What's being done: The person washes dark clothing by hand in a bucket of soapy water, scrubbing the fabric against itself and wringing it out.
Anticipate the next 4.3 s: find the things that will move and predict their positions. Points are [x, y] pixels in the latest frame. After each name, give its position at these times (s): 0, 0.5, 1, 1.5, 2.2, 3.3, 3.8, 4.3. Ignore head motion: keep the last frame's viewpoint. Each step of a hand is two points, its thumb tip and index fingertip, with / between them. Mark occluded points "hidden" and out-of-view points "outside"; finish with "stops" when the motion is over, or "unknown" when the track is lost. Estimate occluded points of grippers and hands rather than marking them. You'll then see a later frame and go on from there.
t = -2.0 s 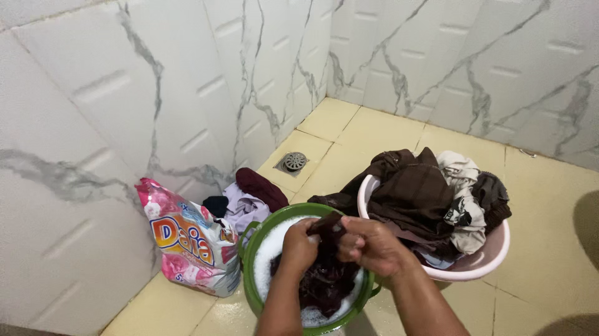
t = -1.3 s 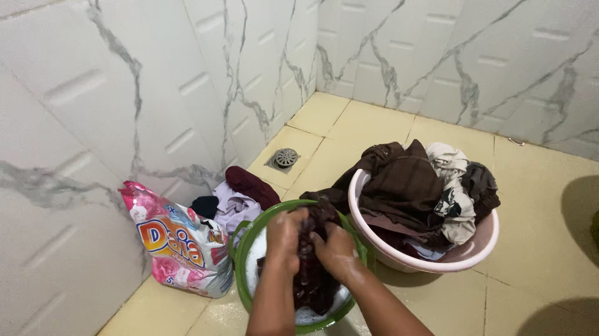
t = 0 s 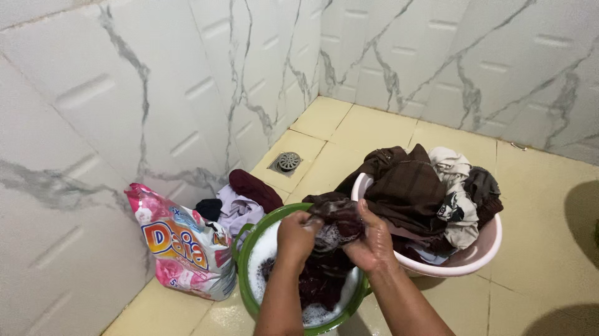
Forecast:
dark maroon garment: [328, 250] [310, 252] [319, 245] [322, 245] [318, 248] [324, 251] [317, 255] [313, 252]
left hand: [320, 223]/[316, 226] [290, 212]/[294, 216] [294, 217]/[299, 216] [307, 213]/[311, 208] [315, 188]/[318, 195] [303, 243]/[303, 235] [313, 222]/[307, 208] [280, 270]/[279, 261]
right hand: [363, 204]/[349, 205] [345, 208]/[345, 210] [345, 224]/[334, 222] [354, 207]/[336, 204] [322, 232]/[323, 215] [358, 187]/[363, 189] [330, 225]/[330, 215] [331, 231]/[347, 222]

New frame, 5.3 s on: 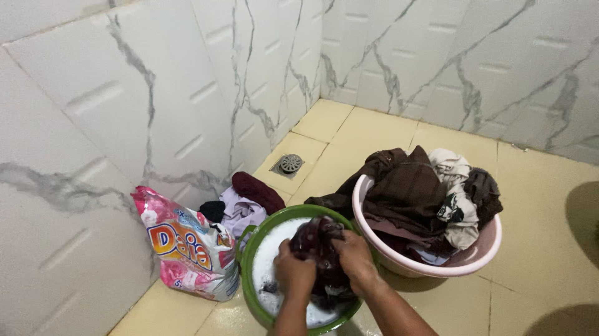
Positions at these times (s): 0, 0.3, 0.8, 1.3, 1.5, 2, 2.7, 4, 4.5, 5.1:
dark maroon garment: [322, 257] [313, 265] [304, 256] [315, 245] [323, 235] [312, 246] [334, 254] [350, 251] [317, 256] [323, 255]
left hand: [308, 259]/[286, 240] [272, 245]/[270, 233] [276, 202]/[281, 199] [324, 240]/[307, 218] [318, 233]/[311, 219] [296, 204]/[312, 204] [333, 230]/[314, 220] [351, 223]/[343, 219] [289, 217]/[287, 233] [303, 210]/[304, 203]
right hand: [333, 241]/[325, 238] [338, 234]/[334, 225] [318, 244]/[317, 242] [354, 212]/[339, 210] [360, 199]/[348, 197] [321, 239]/[329, 217] [356, 219]/[342, 215] [337, 230]/[327, 236] [327, 213]/[322, 208] [336, 213]/[329, 215]

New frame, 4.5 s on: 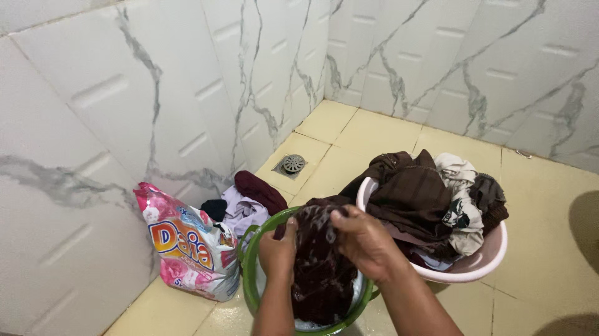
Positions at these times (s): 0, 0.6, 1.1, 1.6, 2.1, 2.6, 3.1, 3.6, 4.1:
dark maroon garment: [320, 259] [326, 259] [322, 254] [329, 249] [333, 259] [327, 256] [326, 257] [334, 260] [326, 259]
left hand: [292, 219]/[289, 235] [306, 212]/[307, 205] [307, 204]/[311, 198] [302, 201]/[291, 190] [326, 232]/[318, 219] [302, 195]/[304, 209] [309, 210]/[312, 204] [341, 219]/[331, 215] [314, 193]/[316, 192]
right hand: [332, 216]/[326, 211] [340, 216]/[333, 218] [332, 228]/[325, 234] [365, 203]/[359, 197] [356, 210]/[349, 207] [360, 205]/[362, 202] [353, 210]/[347, 211] [369, 205]/[352, 204] [357, 212]/[352, 206]

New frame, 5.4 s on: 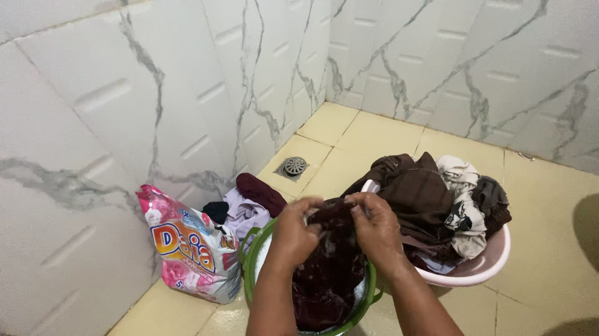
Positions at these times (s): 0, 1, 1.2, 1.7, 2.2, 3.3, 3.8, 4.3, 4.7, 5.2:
dark maroon garment: [330, 261] [331, 270] [321, 265] [334, 263] [330, 265] [326, 263] [327, 269] [316, 268] [330, 243] [326, 273]
left hand: [322, 227]/[322, 196] [328, 269]/[310, 242] [312, 232]/[297, 214] [320, 253]/[328, 234] [347, 225]/[338, 222] [325, 223]/[319, 223] [324, 225]/[320, 217] [292, 224]/[281, 205] [267, 150]/[266, 145] [303, 188]/[288, 182]
right hand: [354, 208]/[346, 206] [357, 244]/[353, 223] [352, 242]/[358, 219] [354, 215]/[356, 205] [354, 222]/[352, 191] [355, 221]/[353, 200] [358, 242]/[356, 213] [346, 226]/[359, 205] [372, 142]/[374, 137] [363, 193]/[359, 195]

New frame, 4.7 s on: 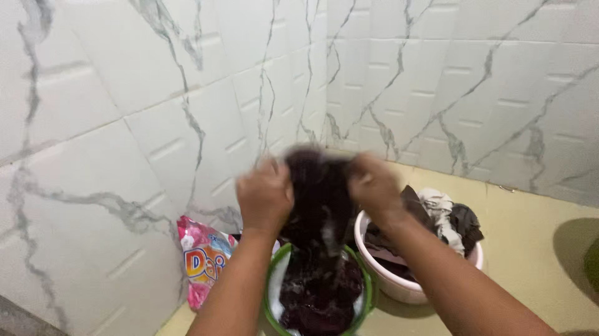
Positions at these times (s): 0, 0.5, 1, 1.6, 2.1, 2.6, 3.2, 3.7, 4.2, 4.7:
dark maroon garment: [320, 238] [319, 265] [326, 268] [331, 271] [335, 274] [341, 269] [331, 273] [326, 275] [337, 281] [330, 281]
left hand: [278, 177]/[277, 174] [302, 203]/[291, 199] [317, 200]/[323, 222] [324, 186]/[325, 207] [323, 195]/[322, 208] [347, 196]/[343, 216] [355, 256]/[337, 206] [306, 213]/[302, 206] [337, 215]/[333, 223] [328, 217]/[329, 234]
right hand: [344, 171]/[346, 168] [344, 207]/[342, 210] [324, 212]/[316, 224] [318, 183]/[313, 199] [313, 187]/[308, 198] [325, 189]/[318, 204] [351, 198]/[346, 214] [324, 212]/[312, 233] [335, 207]/[320, 224] [334, 222]/[321, 238]

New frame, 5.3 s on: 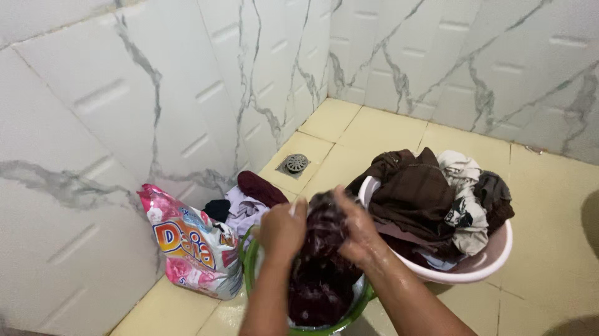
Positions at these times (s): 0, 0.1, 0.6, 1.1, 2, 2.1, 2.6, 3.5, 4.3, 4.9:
dark maroon garment: [322, 259] [320, 256] [315, 260] [315, 278] [305, 263] [307, 261] [315, 235] [316, 268] [303, 269] [310, 255]
left hand: [303, 198]/[294, 209] [314, 215]/[301, 212] [390, 252]/[378, 255] [311, 204]/[300, 220] [376, 253]/[375, 248] [399, 262]/[391, 261] [311, 210]/[299, 207] [313, 217]/[306, 227] [367, 231]/[352, 248] [294, 224]/[294, 225]
right hand: [344, 186]/[322, 197] [353, 183]/[329, 189] [352, 187]/[332, 203] [329, 205]/[311, 218] [340, 205]/[324, 223] [344, 200]/[326, 216] [351, 172]/[325, 180] [323, 216]/[309, 220] [337, 220]/[327, 225] [337, 232]/[326, 226]

